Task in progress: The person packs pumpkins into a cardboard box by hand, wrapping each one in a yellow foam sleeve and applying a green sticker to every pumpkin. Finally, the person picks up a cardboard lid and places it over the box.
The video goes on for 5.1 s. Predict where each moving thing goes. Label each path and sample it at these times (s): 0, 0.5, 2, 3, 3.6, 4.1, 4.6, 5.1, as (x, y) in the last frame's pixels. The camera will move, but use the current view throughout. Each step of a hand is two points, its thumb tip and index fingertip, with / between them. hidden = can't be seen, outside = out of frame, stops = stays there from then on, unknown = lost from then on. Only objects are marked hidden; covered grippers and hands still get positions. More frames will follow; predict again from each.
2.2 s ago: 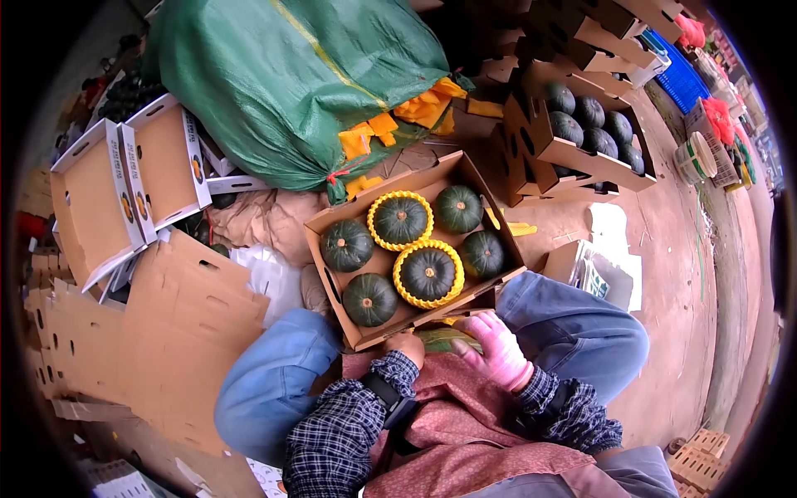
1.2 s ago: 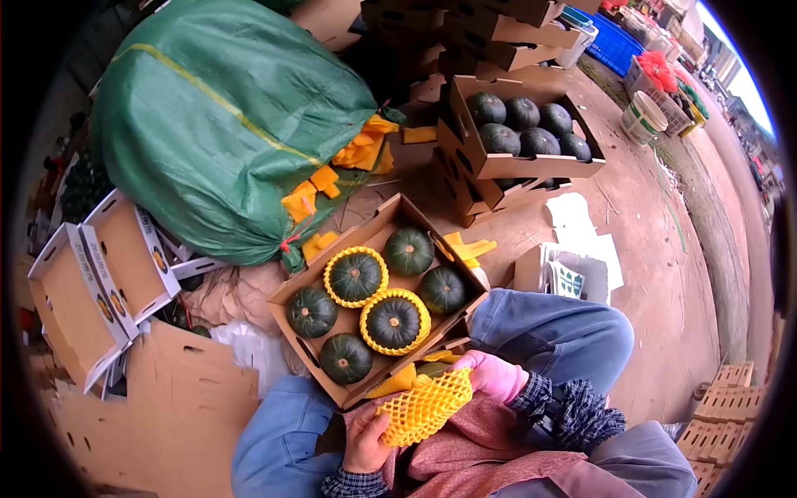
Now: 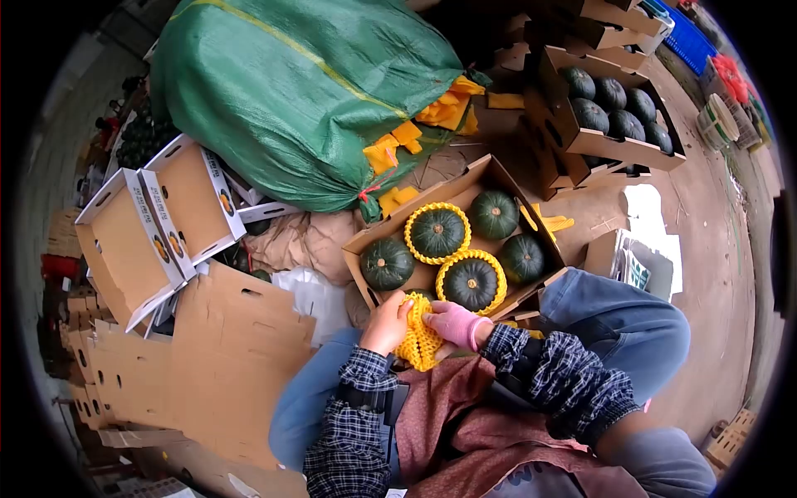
dark green pumpkin: (386, 264) (386, 264) (386, 264) (448, 313) (437, 312) stops
yellow foam net sleeve: (418, 332) (480, 309) (426, 312) (408, 310) stops
yellow foam net sleeve: hidden hidden hidden (479, 361) (515, 361) (496, 389) (502, 419) (447, 332)
left hand: (407, 298)/(400, 299) (445, 291)/(441, 290) (406, 340)/(412, 275) (464, 342)/(461, 323) (495, 382)/(487, 375) (479, 394)/(482, 376) (468, 421)/(475, 412) (416, 329)/(407, 330)
right hand: (430, 333)/(423, 318) (487, 298)/(491, 290) (451, 285)/(436, 293) (503, 378)/(508, 366) (515, 386)/(525, 350) (511, 388)/(494, 360) (526, 410)/(513, 399) (472, 307)/(475, 301)

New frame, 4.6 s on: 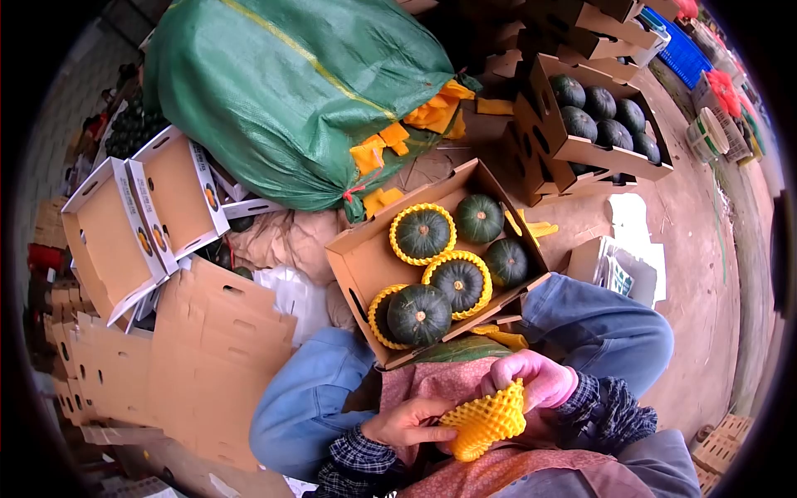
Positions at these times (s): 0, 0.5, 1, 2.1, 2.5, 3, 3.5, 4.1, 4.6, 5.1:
dark green pumpkin: (418, 315) (418, 315) (418, 315) (386, 277) (370, 271) (373, 261) stops
dark green pumpkin: (478, 218) (478, 218) (478, 218) (478, 218) (478, 218) (472, 211) (422, 274) (418, 283) stops
yellow foam net sleeve: (484, 421) (429, 335) (450, 285) (387, 279) (370, 273) (374, 262) stops
left hand: (451, 423)/(457, 414) (397, 330)/(389, 330) (420, 262)/(420, 269) (388, 311)/(373, 235) (367, 294)/(362, 239) (385, 301)/(388, 256) (484, 354)/(481, 348) (496, 345)/(492, 341) (511, 363)/(500, 349) (472, 347)/(469, 329)
right hand: (510, 411)/(496, 401) (455, 309)/(457, 303) (476, 256)/(476, 255) (425, 259)/(436, 233) (404, 258)/(402, 241) (460, 244)/(450, 210) (440, 289)/(409, 252) (516, 342)/(517, 340) (507, 345)/(515, 342) (500, 345)/(503, 321)

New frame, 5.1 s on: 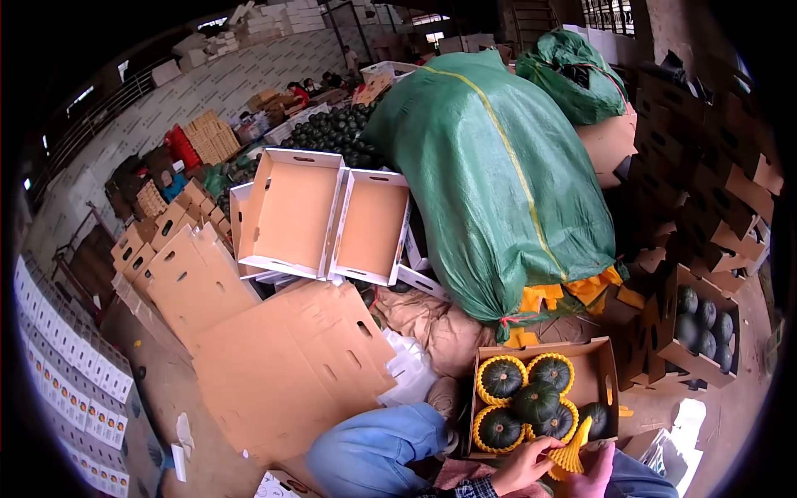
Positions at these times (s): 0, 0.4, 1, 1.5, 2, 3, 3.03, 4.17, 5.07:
dark green pumpkin: (536, 402) (536, 402) (536, 402) (536, 402) (536, 402) (607, 375) (608, 370) (590, 372) (590, 372)
dark green pumpkin: (594, 420) (594, 420) (594, 420) (594, 420) (594, 420) (594, 420) (594, 420) (600, 420) (539, 426)
yellow foam net sleeve: (569, 453) (561, 473) (552, 485) (541, 412) (561, 417) (604, 369) (606, 364) (589, 373) (589, 373)
yellow foam net sleeve: hidden hidden hidden hidden hidden hidden hidden (567, 475) (553, 460)
left hand: (553, 458)/(558, 445) (557, 463)/(566, 447) (530, 476)/(543, 472) (520, 399)/(518, 403) (544, 399)/(541, 401) (577, 384)/(579, 369) (578, 379)/(576, 364) (586, 433)/(617, 411) (534, 469)/(537, 454)
right hand: (573, 461)/(586, 444) (568, 479)/(562, 467) (578, 486)/(548, 485) (563, 399)/(567, 395) (587, 403)/(587, 401) (594, 394)/(625, 350) (598, 388)/(626, 342) (573, 481)/(575, 478) (559, 473)/(574, 461)

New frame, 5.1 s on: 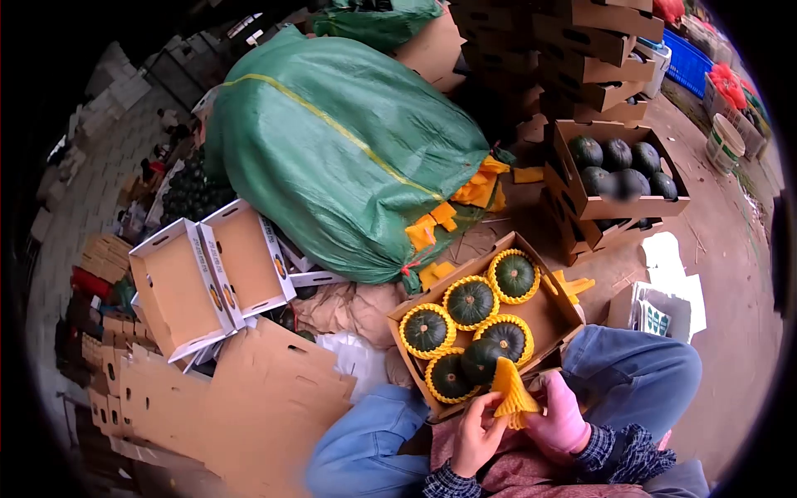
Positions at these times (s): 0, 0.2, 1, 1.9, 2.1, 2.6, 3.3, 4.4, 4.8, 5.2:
dark green pumpkin: (483, 360) (483, 360) (483, 360) (483, 360) (483, 360) (505, 342) (540, 325) (541, 316) stops
yellow foam net sleeve: (512, 393) (510, 414) (513, 410) (480, 381) (494, 356) (505, 339) (535, 321) (540, 311) stops
left hand: (499, 409)/(494, 393) (483, 418)/(482, 399) (493, 408)/(490, 404) (457, 372)/(455, 373) (473, 345)/(470, 349) (471, 320)/(471, 320) (510, 358)/(503, 321) (538, 332)/(536, 323) (537, 369)/(533, 354) (554, 383)/(554, 365)
right hand: (525, 404)/(533, 386) (536, 406)/(526, 398) (512, 412)/(507, 398) (492, 361)/(500, 357) (507, 333)/(514, 331) (524, 302)/(530, 298) (527, 353)/(549, 280) (647, 307)/(656, 299) (637, 323)/(645, 328) (656, 321)/(661, 324)

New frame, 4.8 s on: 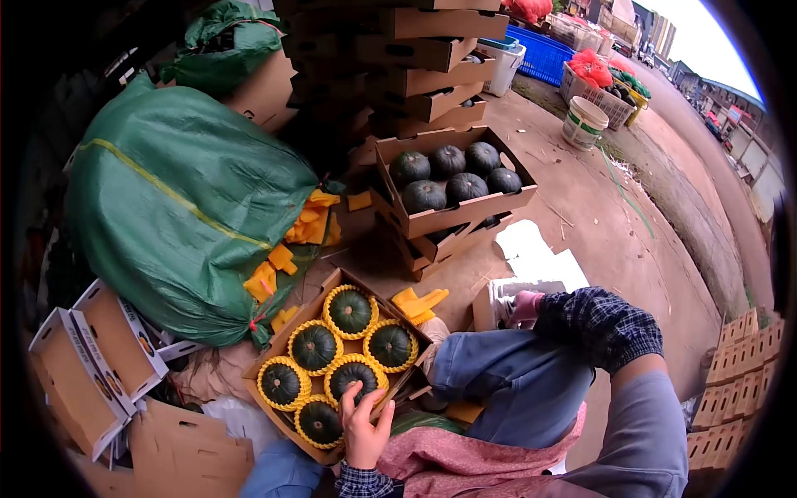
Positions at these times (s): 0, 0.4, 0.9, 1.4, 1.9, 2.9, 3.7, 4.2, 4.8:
white sheet of green stickers: (512, 308) (517, 308) (356, 398) (320, 451) (327, 454) (362, 440) (359, 448) (336, 454) (323, 462)
green sticker: hidden hidden hidden hidden hidden (298, 400) (310, 342) stops
green sticker: hidden hidden hidden hidden hidden (349, 462) (356, 469) (333, 466) (295, 449)
left hand: (390, 402)/(381, 389) (414, 410)/(408, 393) (370, 428)/(340, 383) (278, 450)/(282, 433) (298, 449)/(290, 440) (305, 426)/(315, 422) (308, 426)/(318, 429) (283, 428)/(296, 422) (288, 454)/(288, 444)
right hand: (502, 320)/(515, 321) (526, 311)/(534, 311) (325, 424)/(329, 406) (301, 430)/(271, 416) (345, 411)/(303, 371) (298, 399)/(292, 389) (304, 340)/(317, 318) (304, 438)/(272, 416) (298, 442)/(261, 431)

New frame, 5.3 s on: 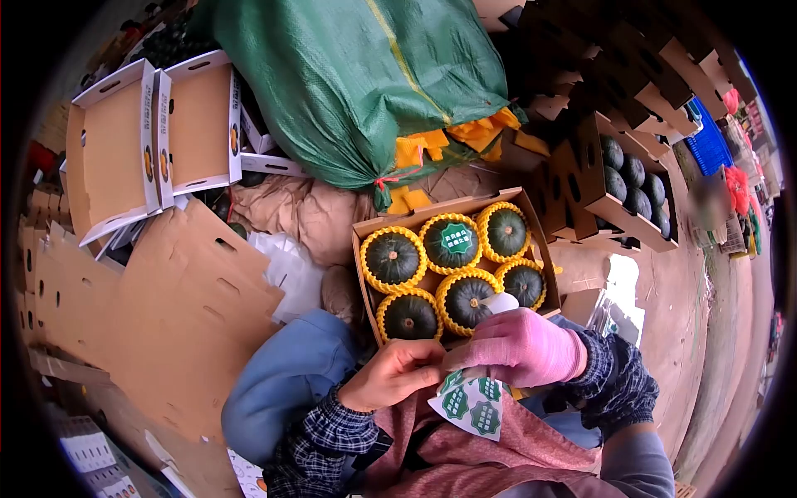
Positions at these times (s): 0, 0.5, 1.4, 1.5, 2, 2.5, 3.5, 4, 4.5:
white sheet of green stickers: (476, 392) (495, 389) (494, 413) (493, 410) (495, 398) (478, 384) (479, 402) (496, 365) (530, 350)
green sticker: (453, 378) (417, 332) (410, 320) (410, 320) (410, 320) (410, 320) (410, 320) hidden hidden
green sticker: hidden hidden hidden hidden (482, 394) (478, 378) (479, 305) hidden hidden
left hand: (441, 367)/(449, 367) (455, 384)/(468, 381) (461, 350)/(458, 356) (472, 357)/(466, 363) (431, 365)/(426, 365) (417, 348)/(415, 349) (430, 351)/(425, 355) (393, 330)/(387, 321) (449, 353)/(407, 295)
right hand: (479, 371)/(449, 364) (418, 321)/(402, 293) (531, 386)/(510, 378) (554, 404)/(533, 399) (519, 408)/(474, 362) (494, 370)/(480, 367) (478, 285)/(490, 238) (549, 368)/(554, 317) (570, 357)/(576, 315)

